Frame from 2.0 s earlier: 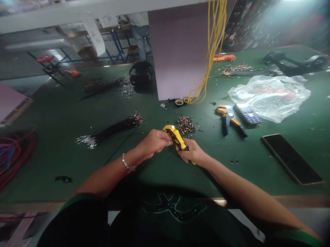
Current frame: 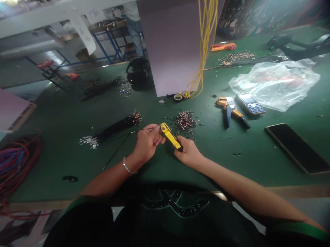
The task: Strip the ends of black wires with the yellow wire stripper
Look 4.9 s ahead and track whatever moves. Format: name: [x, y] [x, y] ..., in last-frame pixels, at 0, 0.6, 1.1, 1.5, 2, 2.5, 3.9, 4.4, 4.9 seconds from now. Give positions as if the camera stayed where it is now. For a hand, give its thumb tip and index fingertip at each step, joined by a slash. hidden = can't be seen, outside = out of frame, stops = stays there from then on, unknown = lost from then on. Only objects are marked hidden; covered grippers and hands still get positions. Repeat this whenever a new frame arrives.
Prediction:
yellow wire stripper: [172, 138] [172, 139] [176, 133] [177, 132] [165, 148] [166, 152] stops
single black wire: [159, 133] [158, 133] [161, 135] [141, 124] [128, 121] [152, 132] [164, 143] [151, 131] [153, 132]
left hand: [163, 126]/[161, 132] [162, 128]/[160, 132] [165, 132]/[163, 137] [150, 121]/[150, 126] [142, 119]/[144, 124] [161, 129]/[161, 135] [171, 141]/[172, 147] [159, 128]/[161, 133] [161, 130]/[163, 135]
right hand: [177, 151]/[178, 148] [176, 152]/[178, 148] [180, 147]/[181, 144] [182, 146]/[179, 142] [173, 153]/[175, 146] [170, 150]/[169, 146] [181, 145]/[182, 148] [171, 151]/[171, 147] [174, 149]/[171, 148]

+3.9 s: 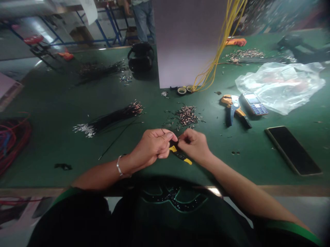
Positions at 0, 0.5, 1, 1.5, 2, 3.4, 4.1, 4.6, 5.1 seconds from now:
single black wire: [167, 136] [154, 123] [155, 124] [156, 124] [157, 124] [161, 129] [161, 129] [160, 129] [155, 125]
left hand: [176, 134]/[176, 141] [163, 120]/[165, 126] [165, 123]/[167, 128] [166, 123]/[167, 128] [167, 125]/[169, 130] [171, 129]/[172, 134] [170, 129]/[171, 134] [170, 129]/[171, 134] [166, 126]/[168, 131]
right hand: [183, 140]/[184, 142] [174, 145]/[172, 141] [176, 143]/[173, 142] [177, 143]/[175, 146] [180, 145]/[177, 150] [182, 144]/[183, 152] [182, 143]/[182, 151] [183, 142]/[181, 149] [191, 133]/[189, 139]

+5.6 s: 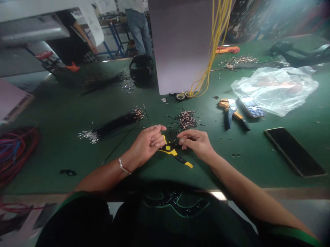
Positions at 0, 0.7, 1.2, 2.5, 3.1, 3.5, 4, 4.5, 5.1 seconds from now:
single black wire: [152, 126] [157, 126] [176, 141] [175, 143] [163, 149] [152, 150] [163, 156] [162, 156] [167, 159]
left hand: [163, 127]/[164, 130] [167, 127]/[167, 125] [176, 144]/[176, 141] [173, 145]/[176, 148] [155, 151]/[160, 157] [148, 151]/[152, 154] [155, 162]/[159, 167] [156, 160]/[158, 163] [161, 144]/[162, 148]
right hand: [180, 140]/[178, 138] [181, 141]/[183, 142] [182, 139]/[185, 141] [177, 142]/[180, 148] [165, 145]/[170, 150] [153, 149]/[159, 154] [166, 153]/[170, 159] [167, 155]/[168, 159] [168, 150]/[170, 151]

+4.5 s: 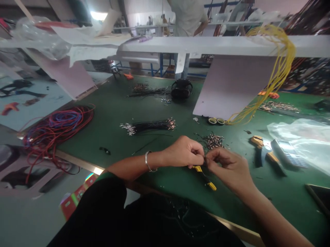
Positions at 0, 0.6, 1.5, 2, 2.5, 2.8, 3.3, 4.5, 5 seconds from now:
single black wire: [205, 160] [208, 165] [203, 168] [195, 171] [197, 173] [197, 174] [194, 174] [205, 156] [195, 147]
left hand: [200, 161]/[202, 164] [204, 150]/[204, 154] [208, 158]/[206, 161] [201, 161]/[201, 162] [202, 160]/[201, 163] [201, 160]/[201, 162] [198, 160]/[198, 165] [204, 158]/[202, 159] [201, 145]/[201, 148]
right hand: [209, 161]/[208, 164] [211, 157]/[212, 159] [210, 159]/[210, 158] [209, 165]/[207, 166] [207, 164]/[206, 169] [207, 165]/[207, 169] [207, 165]/[206, 168] [220, 158]/[223, 160] [216, 152]/[215, 155]

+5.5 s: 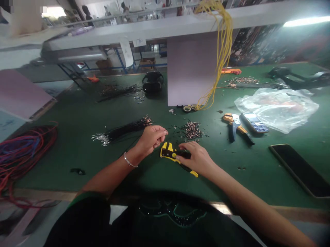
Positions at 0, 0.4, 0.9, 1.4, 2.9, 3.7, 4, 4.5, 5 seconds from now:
yellow wire stripper: [176, 156] [177, 156] [177, 156] [185, 148] [190, 140] [183, 139] [179, 141] [182, 139] [183, 140]
single black wire: [163, 137] [172, 141] [165, 138] [162, 134] [167, 149] [168, 154] [170, 145] [175, 142] [177, 143]
left hand: [167, 133]/[166, 135] [173, 139]/[172, 142] [168, 135]/[169, 138] [162, 130]/[164, 131] [170, 137]/[171, 140] [175, 141]/[177, 143] [174, 140]/[175, 144] [176, 142]/[180, 144] [176, 143]/[182, 145]
right hand: [178, 156]/[178, 149] [181, 136]/[182, 139] [181, 166]/[179, 153] [192, 157]/[188, 146] [192, 159]/[182, 144] [183, 155]/[179, 150] [184, 155]/[179, 138] [185, 155]/[179, 139] [184, 154]/[184, 152]

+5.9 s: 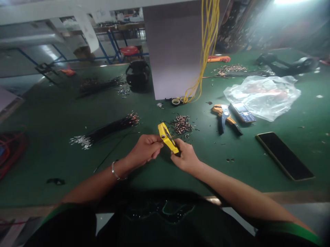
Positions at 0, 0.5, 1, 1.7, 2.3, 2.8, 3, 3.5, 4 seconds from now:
yellow wire stripper: [169, 139] [169, 139] [173, 137] [179, 136] [176, 138] [174, 142] [177, 142] [176, 145] [176, 146]
single black wire: [161, 143] [161, 142] [163, 142] [157, 140] [151, 139] [140, 153] [138, 152] stops
left hand: [163, 144]/[158, 153] [164, 143]/[159, 152] [164, 142]/[165, 142] [160, 137]/[160, 139] [156, 134]/[157, 136] [156, 134]/[156, 136] [152, 134]/[153, 134] [153, 136]/[154, 137] [153, 138]/[154, 138]
right hand: [174, 154]/[171, 148] [174, 155]/[171, 148] [172, 152]/[171, 150] [174, 149]/[174, 145] [175, 154]/[171, 145] [176, 160]/[168, 149] [181, 161]/[168, 151] [180, 165]/[167, 155] [180, 165]/[169, 158]

